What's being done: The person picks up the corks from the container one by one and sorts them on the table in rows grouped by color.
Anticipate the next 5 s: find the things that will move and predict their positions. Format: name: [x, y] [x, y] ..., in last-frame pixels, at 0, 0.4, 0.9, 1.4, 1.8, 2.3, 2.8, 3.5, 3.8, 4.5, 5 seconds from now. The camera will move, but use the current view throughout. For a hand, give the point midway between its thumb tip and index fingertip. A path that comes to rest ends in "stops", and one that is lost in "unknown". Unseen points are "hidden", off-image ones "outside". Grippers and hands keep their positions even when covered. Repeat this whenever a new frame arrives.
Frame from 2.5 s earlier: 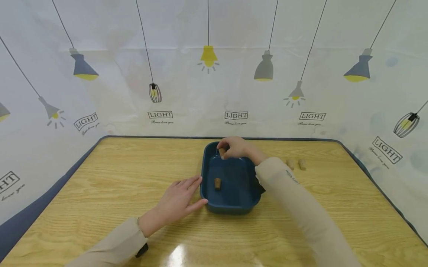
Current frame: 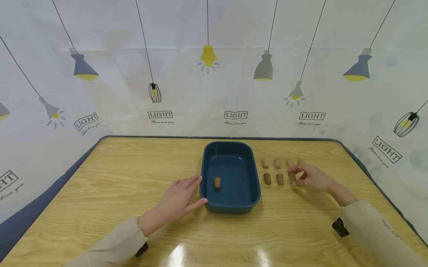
right hand: [287, 174] [290, 176] [290, 176] [288, 166] [271, 154] [251, 156] [234, 156] [219, 152] [213, 156] [216, 174] [216, 180]

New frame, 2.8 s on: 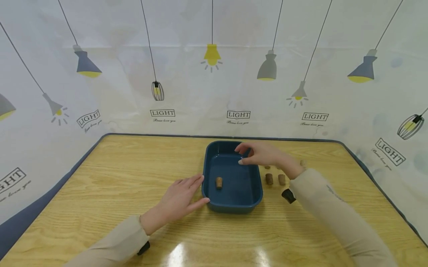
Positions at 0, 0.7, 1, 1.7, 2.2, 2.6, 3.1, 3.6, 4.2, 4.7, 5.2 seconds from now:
brown cork: [219, 182] [219, 182] [219, 182] [219, 182] [219, 182] [219, 182] [219, 177] [224, 166] [240, 169] [265, 172] [291, 180]
right hand: [237, 156] [221, 151] [215, 155] [218, 174] [218, 180] [218, 181] [220, 175] [224, 166] [238, 168] [263, 171] [288, 177]

